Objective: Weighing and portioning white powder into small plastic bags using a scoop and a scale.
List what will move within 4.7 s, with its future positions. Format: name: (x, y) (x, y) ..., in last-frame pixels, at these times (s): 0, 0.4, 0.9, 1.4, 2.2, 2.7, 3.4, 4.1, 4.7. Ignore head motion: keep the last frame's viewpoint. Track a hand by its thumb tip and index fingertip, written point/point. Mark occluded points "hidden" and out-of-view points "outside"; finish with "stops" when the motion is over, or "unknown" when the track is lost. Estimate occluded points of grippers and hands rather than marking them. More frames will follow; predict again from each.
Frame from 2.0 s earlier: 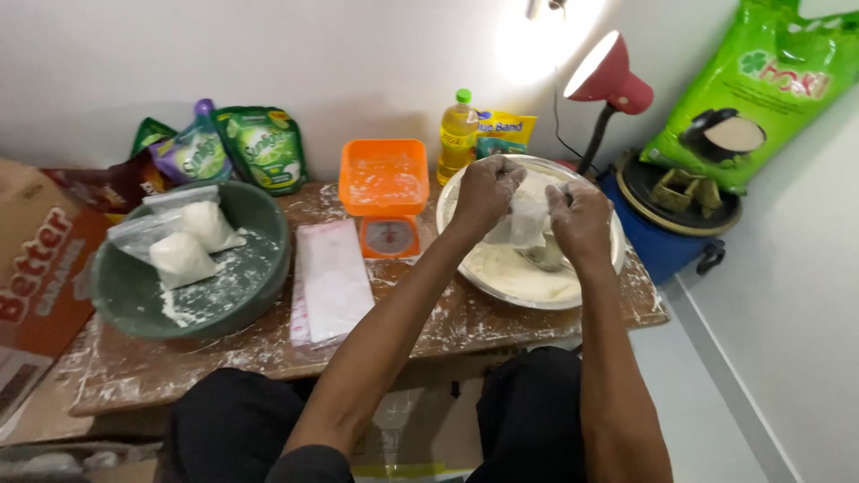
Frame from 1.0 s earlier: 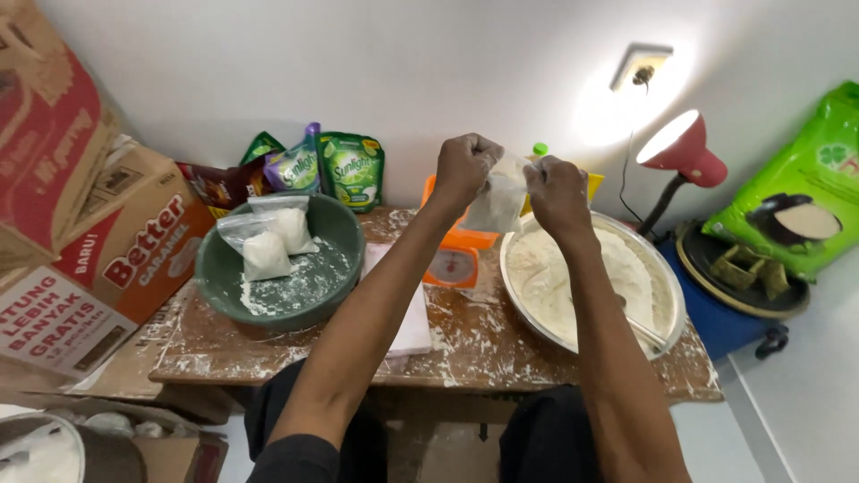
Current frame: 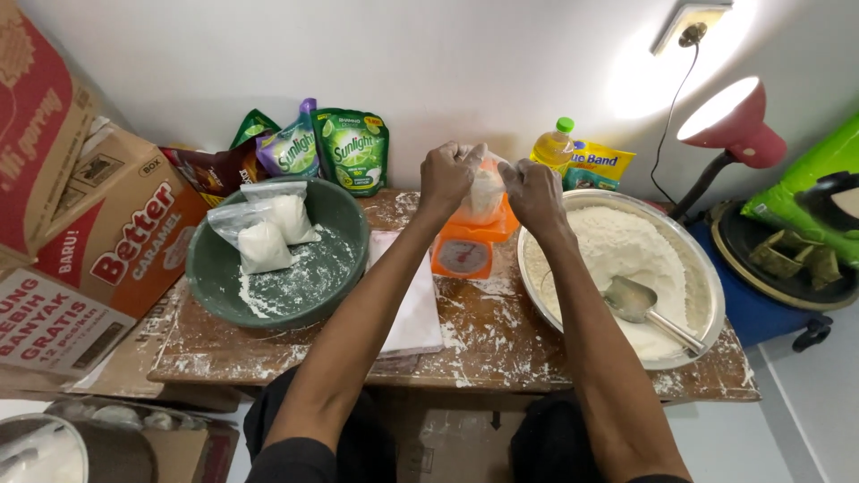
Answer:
small clear plastic bag of white powder: (485, 185) (486, 191) (486, 191) (486, 191) (486, 191) (486, 191) (484, 188) (507, 179) (577, 223)
left hand: (479, 150)/(470, 157) (447, 142)/(457, 162) (422, 185)/(439, 194) (417, 200)/(434, 210) (426, 213)/(439, 222) (452, 182)/(451, 192) (478, 161)/(475, 167) (505, 138)/(504, 148) (586, 187)/(570, 192)
right hand: (502, 167)/(510, 186) (517, 164)/(518, 197) (542, 197)/(540, 196) (568, 206)/(559, 217) (571, 213)/(561, 226) (541, 197)/(537, 205) (499, 178)/(497, 198) (530, 171)/(519, 192) (611, 199)/(600, 217)

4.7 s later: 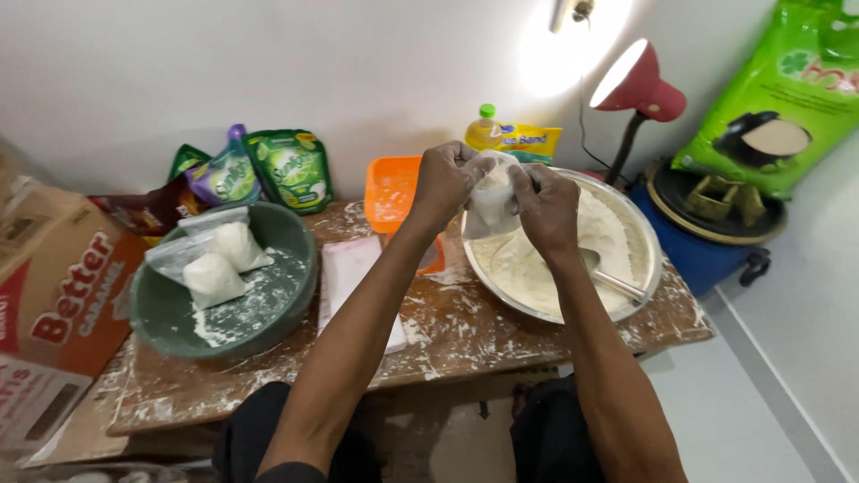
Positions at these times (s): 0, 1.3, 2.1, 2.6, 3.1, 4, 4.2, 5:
small clear plastic bag of white powder: (491, 195) (561, 244) (552, 240) (550, 239) (560, 243) (575, 261) stops
metal scoop: (595, 268) (594, 268) (601, 264) (578, 265) (630, 262) (644, 267) (633, 258) (614, 243)
left hand: (492, 159)/(481, 167) (564, 212)/(562, 220) (553, 209)/(549, 217) (551, 207)/(546, 216) (558, 210)/(556, 220) (573, 235)/(571, 246) (581, 240)/(576, 249) (575, 235)/(575, 242)
right hand: (515, 166)/(511, 186) (600, 277)/(607, 280) (631, 263)/(624, 281) (593, 270)/(594, 274) (642, 274)/(650, 284) (671, 289)/(667, 297) (668, 262)/(662, 286) (639, 243)/(630, 253)

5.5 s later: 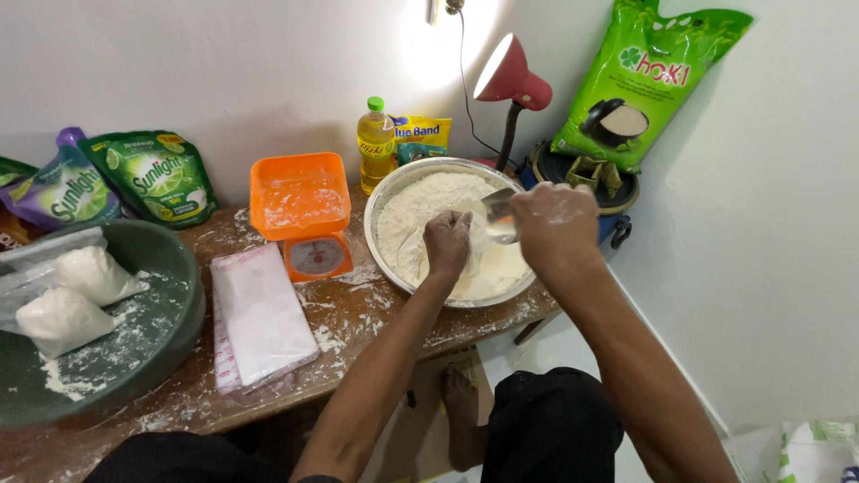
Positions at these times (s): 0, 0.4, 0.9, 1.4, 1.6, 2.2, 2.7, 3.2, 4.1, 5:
small clear plastic bag of white powder: (476, 239) (468, 230) (465, 229) (469, 227) (475, 225) (474, 231) (487, 199) (478, 201) (414, 198) (300, 165)
metal scoop: (501, 215) (506, 245) (490, 248) (493, 246) (471, 257) stops
left hand: (467, 215)/(469, 223) (460, 205)/(463, 212) (457, 202)/(459, 209) (463, 197)/(464, 205) (466, 194)/(467, 201) (463, 203)/(466, 201) (474, 167)/(476, 174) (466, 165)/(468, 173) (407, 148)/(405, 152) (276, 123)/(284, 115)
right hand: (537, 215)/(532, 230) (535, 250)/(535, 259) (512, 257)/(507, 263) (512, 253)/(508, 260) (499, 204)/(489, 227) (490, 219)/(491, 228) (505, 217)/(481, 230) (512, 196)/(512, 213) (433, 167)/(434, 196) (316, 129)/(325, 149)

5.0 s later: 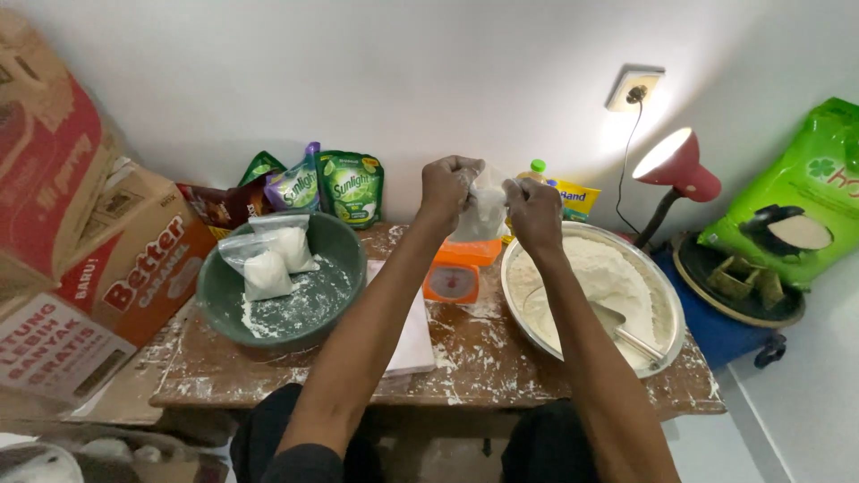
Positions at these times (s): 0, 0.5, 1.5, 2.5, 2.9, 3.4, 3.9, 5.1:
small clear plastic bag of white powder: (482, 205) (463, 211) (463, 215) (463, 215) (463, 215) (463, 215) (466, 212) (469, 203)
left hand: (475, 170)/(482, 165) (458, 182)/(460, 188) (443, 170)/(448, 202) (406, 210)/(422, 229) (406, 218)/(424, 235) (426, 212)/(432, 224) (461, 192)/(449, 194) (464, 174)/(462, 184)
right hand: (507, 181)/(505, 197) (479, 200)/(481, 216) (488, 192)/(486, 213) (512, 226)/(511, 233) (514, 234)/(514, 236) (509, 225)/(507, 227) (502, 196)/(493, 219) (482, 189)/(482, 208)

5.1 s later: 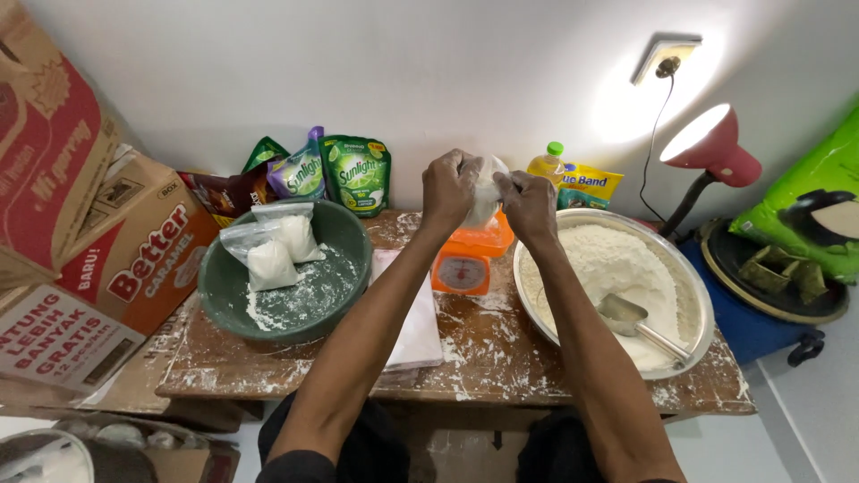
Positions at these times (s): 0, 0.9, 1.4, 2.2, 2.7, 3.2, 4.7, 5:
small clear plastic bag of white powder: (485, 192) (543, 239) (582, 277) (600, 286) (597, 284) (600, 282) (633, 305) (635, 305)
metal scoop: (631, 321) (631, 321) (631, 321) (630, 313) (616, 316) (625, 313) (698, 311) (690, 303)
left hand: (479, 160)/(476, 171) (547, 208)/(533, 215) (598, 241)/(591, 248) (609, 254)/(601, 263) (608, 251)/(601, 260) (613, 248)/(604, 257) (638, 278)/(633, 289) (635, 276)/(633, 287)
right hand: (498, 176)/(498, 197) (568, 211)/(567, 236) (611, 248)/(610, 274) (656, 326)/(644, 327) (648, 322)/(638, 330) (649, 332)/(651, 332) (746, 334)/(735, 342) (720, 321)/(718, 327)

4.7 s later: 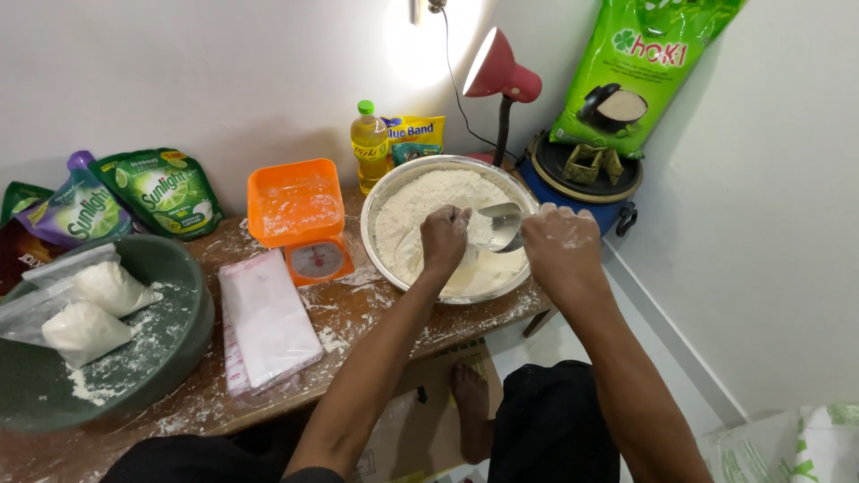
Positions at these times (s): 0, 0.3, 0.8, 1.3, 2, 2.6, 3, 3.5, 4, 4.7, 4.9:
small clear plastic bag of white powder: (474, 236) (474, 236) (471, 241) (464, 230) (458, 234) (463, 230) (461, 232) (464, 232) (457, 227) (404, 207) (379, 196)
metal scoop: (502, 227) (490, 223) (480, 221) (520, 212) (483, 246) stops
left hand: (466, 211)/(466, 222) (462, 211)/(465, 221) (460, 208)/(465, 215) (453, 207)/(459, 214) (450, 204)/(455, 211) (456, 200)/(461, 208) (457, 200)/(461, 207) (454, 211)/(455, 211) (444, 194)/(447, 195) (393, 159)/(396, 161) (365, 152)/(369, 153)
right hand: (542, 234)/(539, 243) (518, 230)/(519, 236) (510, 225)/(512, 225) (554, 221)/(554, 229) (501, 253)/(499, 258) (494, 238)/(497, 228) (472, 223)/(473, 236) (473, 220)/(474, 237) (474, 211)/(474, 228) (433, 177)/(433, 201) (402, 169)/(406, 193)

